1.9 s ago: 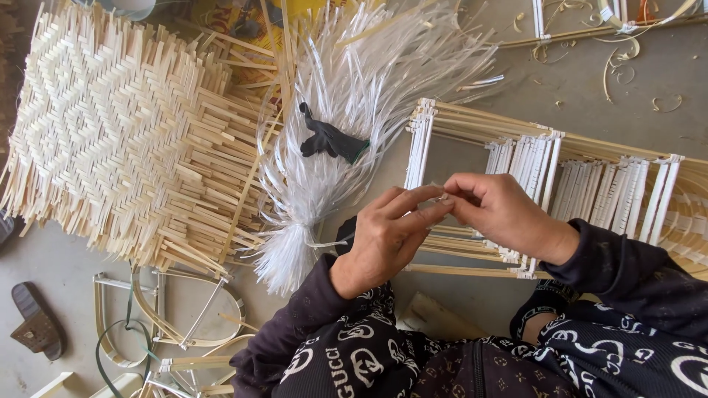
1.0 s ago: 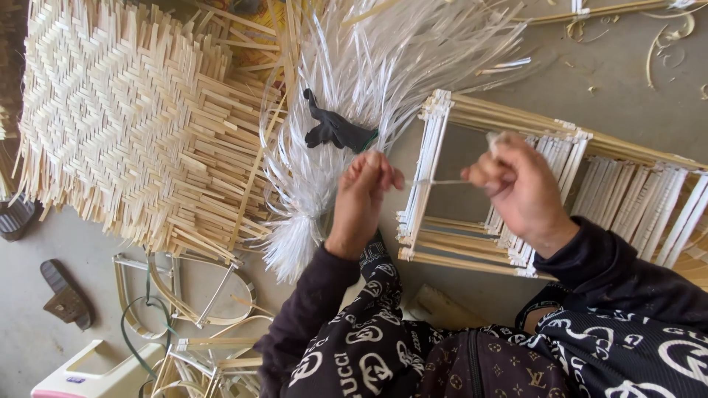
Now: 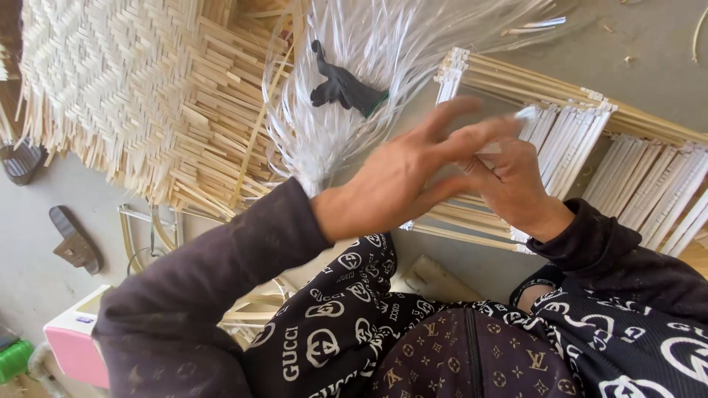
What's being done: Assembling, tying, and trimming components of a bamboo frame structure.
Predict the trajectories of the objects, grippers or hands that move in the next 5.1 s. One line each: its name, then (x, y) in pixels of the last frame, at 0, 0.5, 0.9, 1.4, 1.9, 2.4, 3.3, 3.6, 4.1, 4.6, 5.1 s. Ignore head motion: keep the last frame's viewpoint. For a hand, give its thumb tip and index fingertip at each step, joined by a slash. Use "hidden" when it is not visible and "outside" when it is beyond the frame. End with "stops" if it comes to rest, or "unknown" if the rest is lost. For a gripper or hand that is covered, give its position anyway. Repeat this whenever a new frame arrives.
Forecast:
stack of U-shaped bamboo frames: (586, 171) (585, 172) (583, 171) (626, 175) stops
white plastic tying strip: (514, 122) (478, 153) (477, 150) (464, 165) (470, 162) (471, 160) (466, 169) (468, 169) (463, 162) (450, 115) hidden
left hand: (477, 191)/(497, 147) (407, 225)/(419, 201) (407, 228)/(423, 204) (445, 163)/(448, 149) (417, 159)/(427, 174) (414, 162)/(425, 156) (416, 157)/(419, 151) (414, 163)/(418, 154) (404, 155)/(406, 147) (428, 200)/(434, 189) (410, 144)/(415, 135)
right hand: (455, 160)/(448, 151) (449, 159)/(438, 151) (455, 152)/(444, 147) (451, 168)/(444, 152) (450, 169)/(442, 156) (450, 170)/(440, 159) (446, 174)/(436, 161) (446, 174)/(437, 161) (444, 168)/(437, 158) (443, 127)/(437, 123) (450, 100)/(447, 94)

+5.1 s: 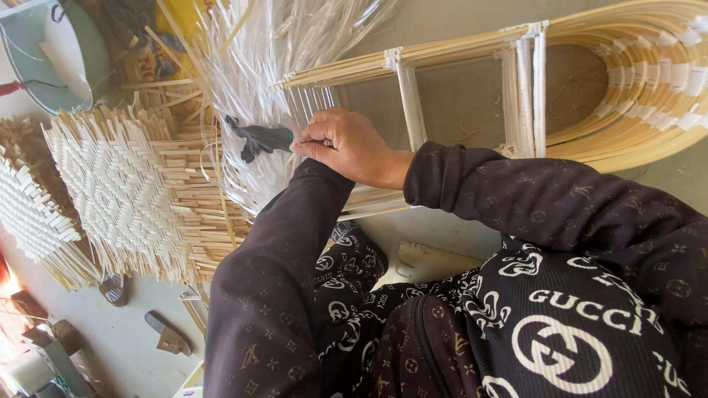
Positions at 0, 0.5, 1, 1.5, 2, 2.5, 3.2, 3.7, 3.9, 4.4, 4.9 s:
white plastic tying strip: hidden hidden hidden (303, 152) (324, 165) (330, 185) (361, 188) (363, 185) (363, 186) (348, 187) (327, 168)
left hand: (353, 165)/(352, 155) (335, 139)/(336, 129) (328, 137)/(332, 132) (381, 175)/(389, 178) (326, 191)/(310, 163) (304, 188)/(322, 195) (314, 175)/(314, 197) (313, 180)/(313, 201) (312, 177)/(312, 198) (295, 188)/(307, 206) (307, 192)/(324, 182)
right hand: (299, 151)/(299, 146) (301, 152)/(301, 148) (302, 162)/(307, 160) (305, 159)/(309, 157) (318, 179)/(310, 173) (352, 165)/(355, 186) (398, 143)/(416, 164) (405, 137)/(421, 159) (404, 138)/(422, 158) (401, 141)/(414, 167) (350, 190)/(335, 170)

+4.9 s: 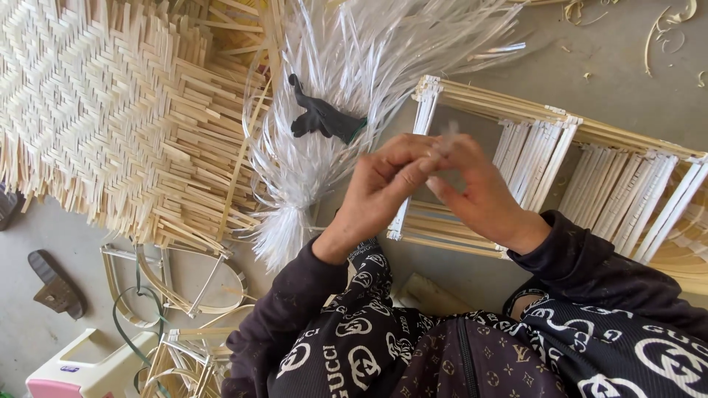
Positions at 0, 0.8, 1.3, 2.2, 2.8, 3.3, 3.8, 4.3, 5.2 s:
left hand: (425, 162)/(439, 160) (423, 173)/(418, 154) (416, 168)/(411, 157) (425, 190)/(414, 161) (422, 184)/(410, 154) (418, 183)/(406, 154) (416, 185)/(405, 156) stops
right hand: (437, 178)/(435, 152) (436, 189)/(422, 162) (445, 168)/(427, 157) (431, 181)/(428, 151) (421, 175)/(419, 157) (414, 166)/(413, 163) (412, 170)/(411, 163) (413, 169)/(410, 160) (415, 177)/(424, 169)

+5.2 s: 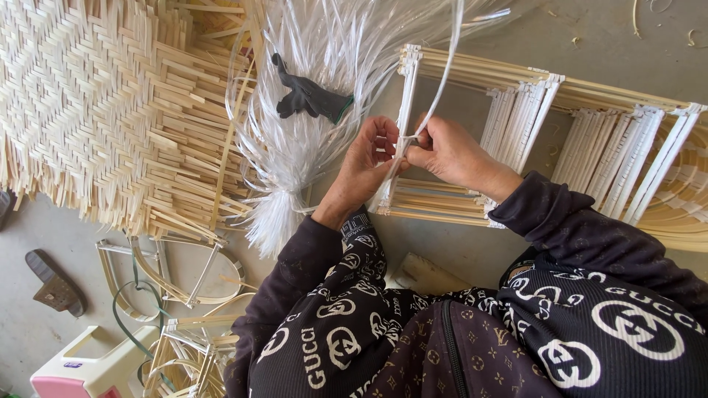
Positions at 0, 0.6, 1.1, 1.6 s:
white plastic tying strip: (426, 119) (438, 110) (438, 113) (426, 144)
left hand: (409, 166)/(399, 132) (418, 153)/(408, 130) (407, 144)/(414, 138) (380, 127)/(387, 149)
right hand: (411, 153)/(420, 145) (420, 125)/(416, 123) (438, 115)/(425, 126) (459, 111)/(460, 136)

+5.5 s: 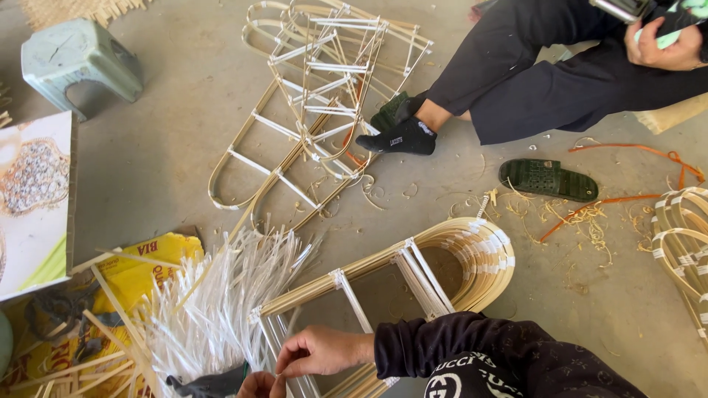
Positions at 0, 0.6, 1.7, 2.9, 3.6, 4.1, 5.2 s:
stack of U-shaped bamboo frames: (387, 304) (387, 304) (387, 304) (387, 304) (387, 304) (325, 312) (214, 365)
white plastic tying strip: (277, 374) (252, 372) (233, 358) hidden hidden hidden hidden
white plastic tying strip: hidden hidden hidden (184, 211) (617, 197) (416, 267) (337, 267)
left hand: (279, 375)/(271, 384) outside outside (184, 229)/(189, 229) (386, 345)/(378, 305) (348, 364)/(361, 347) (299, 364)/(296, 359)
right hand: (286, 376)/(282, 374) (263, 368)/(263, 364) (263, 339)/(253, 328) (400, 276)/(386, 265) (627, 230)/(621, 216) (419, 274)/(416, 276) (361, 284)/(361, 282)

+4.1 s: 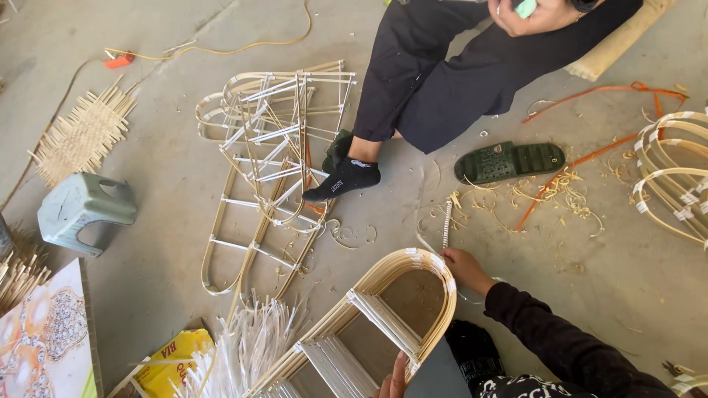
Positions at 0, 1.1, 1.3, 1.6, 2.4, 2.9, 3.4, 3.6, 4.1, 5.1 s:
stack of U-shaped bamboo frames: (354, 332) outside outside outside outside outside outside outside outside outside
white plastic tying strip: (434, 250) (352, 283) (374, 260) (374, 281) (376, 335) (368, 343) (386, 363) (407, 351) (375, 345) (370, 357)
left hand: (395, 372)/(399, 354) (348, 387)/(346, 382) (339, 392)/(339, 388) (347, 394)/(347, 390) outside outside outside/(366, 391) (359, 397)/(366, 391) (340, 394)/(349, 389) (374, 365)/(380, 368)
right hand: (439, 257)/(438, 258) (380, 292)/(381, 289) (387, 270)/(385, 274) (382, 310)/(381, 309) (384, 342)/(378, 349) (381, 346)/(379, 353) (408, 355)/(399, 361) (427, 349)/(410, 350) (399, 348)/(387, 341) (376, 353)/(370, 339)

